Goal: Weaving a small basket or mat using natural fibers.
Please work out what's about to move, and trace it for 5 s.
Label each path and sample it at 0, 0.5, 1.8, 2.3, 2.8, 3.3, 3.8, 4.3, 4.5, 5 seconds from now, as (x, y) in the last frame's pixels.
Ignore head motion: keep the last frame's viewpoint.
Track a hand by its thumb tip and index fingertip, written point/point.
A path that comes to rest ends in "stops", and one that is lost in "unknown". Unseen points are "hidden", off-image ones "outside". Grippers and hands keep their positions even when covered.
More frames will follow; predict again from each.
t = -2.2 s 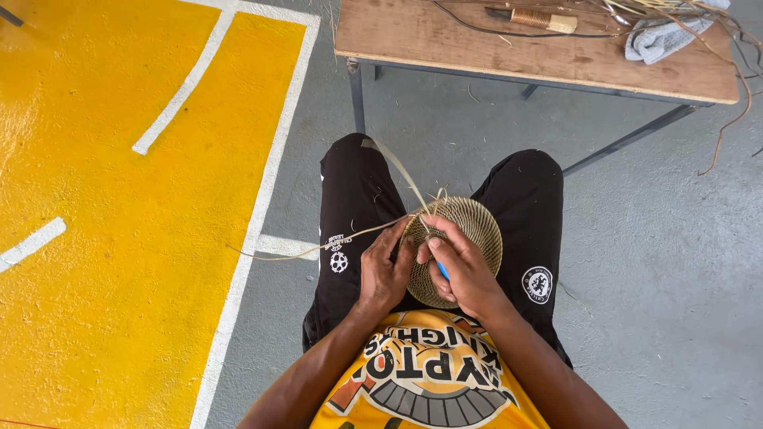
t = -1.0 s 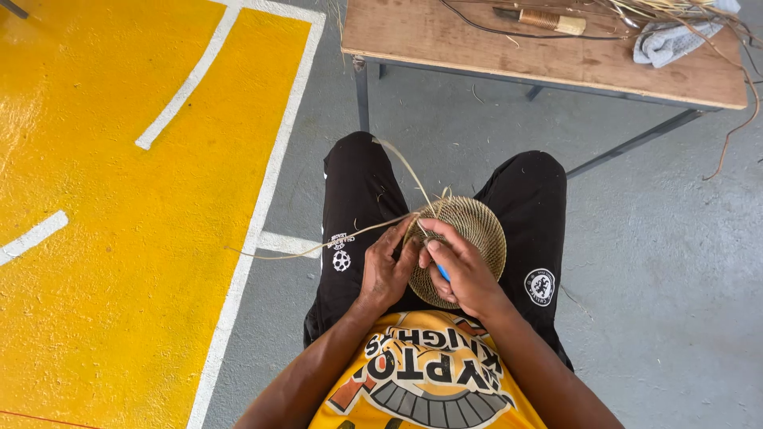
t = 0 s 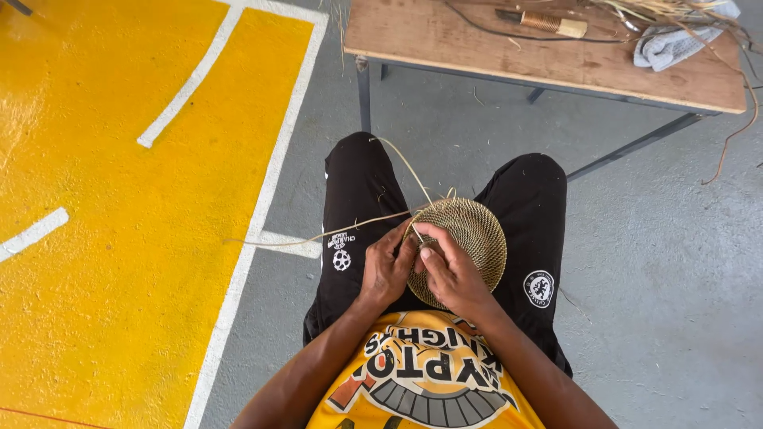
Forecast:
round woven fiber mat: (455, 254) (457, 253) (457, 254) (453, 256) (441, 255) (434, 265) stops
awl with blue handle: (424, 244) (427, 245) (423, 246) (430, 264) (448, 257) (505, 239) (497, 251) (491, 244) stops
left hand: (412, 237)/(414, 218) (413, 235)/(414, 216) (411, 237)/(414, 218) (409, 238)/(412, 220) (405, 226)/(412, 216) (405, 230)/(410, 217) (432, 216)/(426, 198) (435, 220)/(429, 217) stops
right hand: (423, 252)/(414, 229) (428, 251)/(417, 227) (421, 256)/(413, 232) (423, 251)/(413, 232) (441, 259)/(444, 249) (483, 234)/(480, 224) (470, 245)/(473, 235) (466, 235)/(466, 227) stops

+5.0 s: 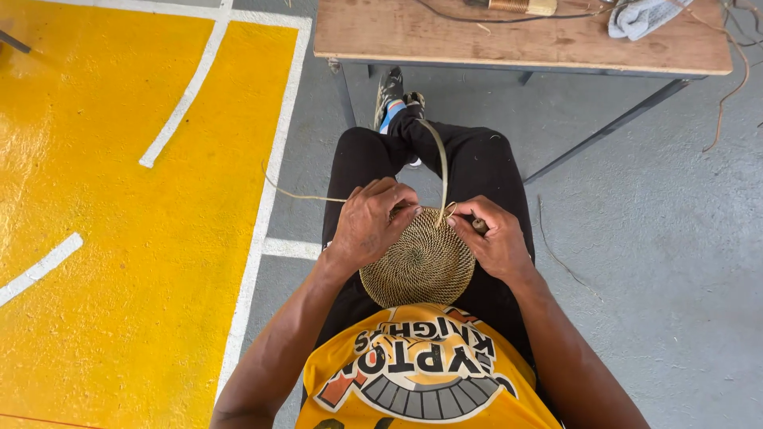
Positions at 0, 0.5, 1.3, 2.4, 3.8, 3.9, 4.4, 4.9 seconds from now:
awl with blue handle: (478, 224) (478, 234) (469, 231) (473, 228) (454, 190) stops
left hand: (416, 209)/(410, 205) (399, 209)/(390, 204) (410, 193)/(409, 184) (413, 209)/(406, 207) (398, 208)/(396, 209) (401, 208)/(398, 212) stops
right hand: (450, 222)/(451, 215) (449, 224)/(451, 215) (443, 226)/(438, 211) (443, 222)/(443, 213) (427, 185)/(421, 176) (424, 185)/(424, 177) (427, 197)/(424, 191) (427, 200)/(422, 202)

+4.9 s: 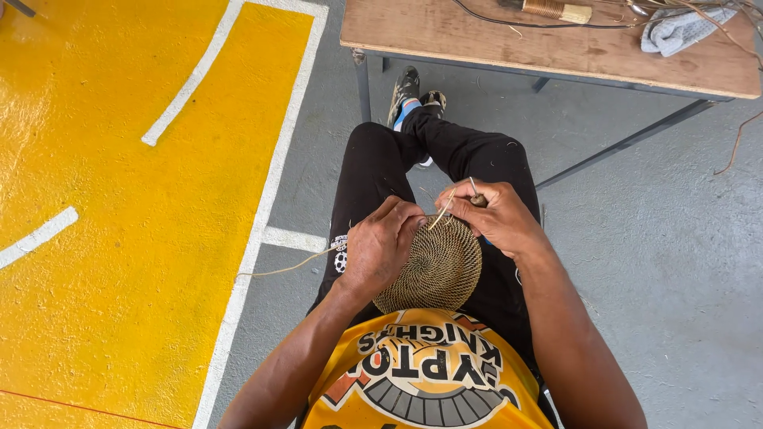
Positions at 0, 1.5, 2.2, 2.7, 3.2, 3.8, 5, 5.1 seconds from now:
awl with blue handle: (478, 199) (478, 243) (486, 227) hidden hidden (522, 231) (549, 212) (617, 201)
left hand: (421, 218)/(418, 220) (432, 219)/(422, 218) (417, 221)/(447, 208) (426, 220)/(441, 195) (418, 210)/(428, 193) (415, 216)/(418, 207) stops
right hand: (446, 205)/(441, 207) (449, 226)/(451, 220) (468, 202)/(466, 194) (446, 235)/(433, 235) (404, 318)/(387, 307) (500, 218)/(497, 198) (514, 176)/(512, 180) (582, 150)/(623, 130)

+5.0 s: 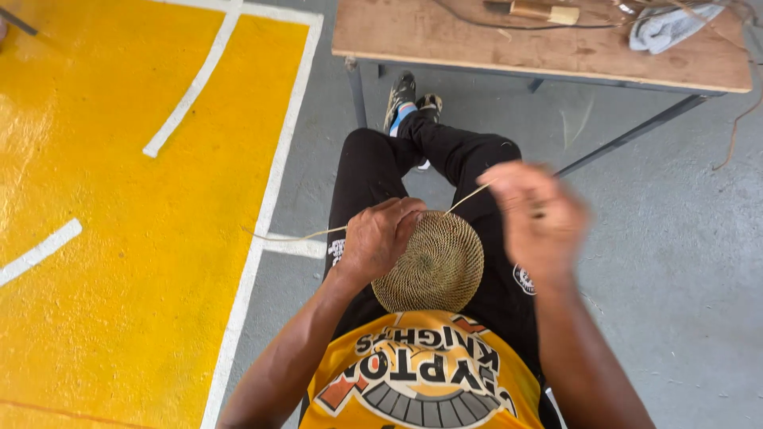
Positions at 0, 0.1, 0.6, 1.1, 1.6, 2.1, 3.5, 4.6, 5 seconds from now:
awl with blue handle: (538, 212) (601, 199) (504, 211) (504, 214) (490, 218) (480, 238) (475, 217) (479, 207) (472, 202)
left hand: (417, 215)/(418, 208) (418, 214)/(417, 210) (421, 225)/(420, 219) (423, 227)/(420, 222) (422, 229)/(420, 224) (418, 215)/(418, 208) (410, 223)/(423, 207) (423, 220)/(419, 217) (425, 217)/(421, 213)
right hand: (503, 177)/(501, 181) (565, 151)/(604, 129) (471, 197)/(467, 188) (469, 199)/(467, 196) (464, 205)/(461, 200) (457, 215)/(458, 206) (446, 200)/(442, 188) (448, 200)/(442, 202) (442, 228)/(446, 214)

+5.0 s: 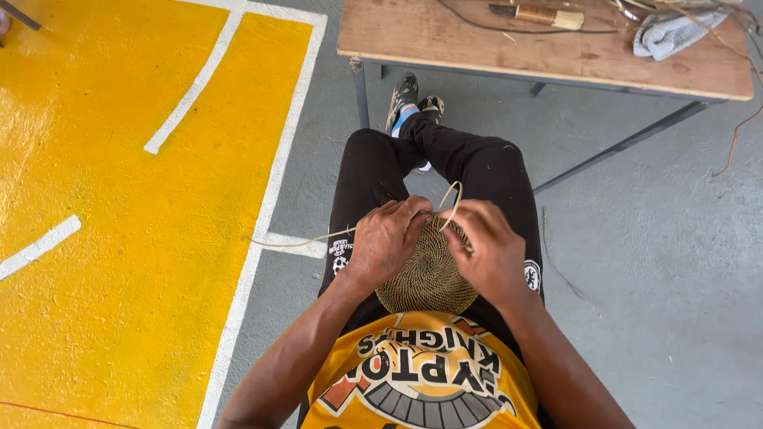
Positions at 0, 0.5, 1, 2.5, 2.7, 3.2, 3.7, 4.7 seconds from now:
round woven fiber mat: (428, 265) (438, 265) (433, 267) (432, 265) (432, 272) (432, 282) (431, 263) (415, 256)
awl with blue handle: (474, 200) (466, 194) hidden hidden hidden outside (670, 119) (539, 239)
tan cardboard piece: hidden hidden hidden outside outside outside outside (482, 235)
left hand: (426, 215)/(423, 211) (426, 216)/(433, 202) (423, 215)/(434, 200) (396, 232)/(389, 213) (386, 255)/(381, 240) (388, 261)/(385, 247) (385, 241)/(379, 237) (341, 173)/(348, 170)
right hand: (444, 226)/(447, 212) (437, 197)/(441, 192) (435, 221)/(437, 218) outside outside outside (705, 48)/(708, 54) (488, 234)/(503, 230)

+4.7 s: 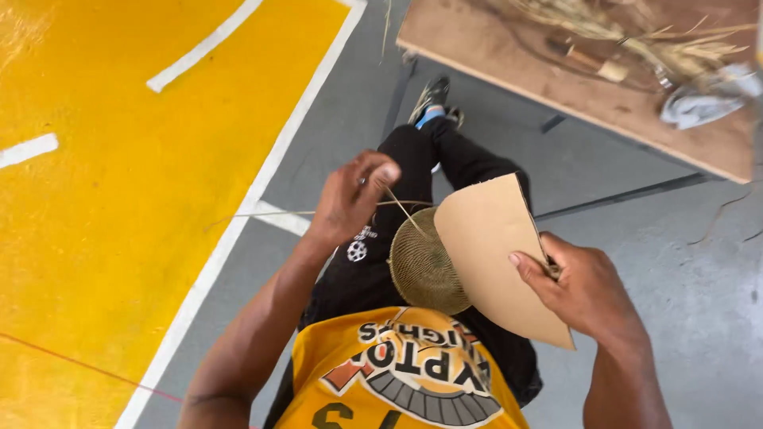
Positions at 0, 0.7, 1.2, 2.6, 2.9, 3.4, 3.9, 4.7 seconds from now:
round woven fiber mat: (438, 261) (441, 279) (441, 275) (438, 266) (426, 263) (420, 269) (415, 265) (421, 266)
awl with blue handle: (552, 271) (498, 265) (496, 259) (561, 257) hidden hidden hidden (666, 131)
tan cardboard piece: (498, 256) (470, 262) (468, 260) (487, 235) (426, 285) (440, 253) (420, 252) (675, 56)
left hand: (390, 168)/(390, 167) (412, 244)/(406, 238) (404, 238)/(403, 238) (396, 236)/(414, 222) (410, 212)/(415, 217) (401, 218)/(413, 220) stops
right hand: (506, 256)/(517, 257) (474, 260)/(500, 265) (469, 261)/(493, 264) (515, 251)/(533, 243) (465, 303)/(462, 285) (453, 258)/(475, 257) (441, 266)/(458, 262) (701, 66)/(687, 78)

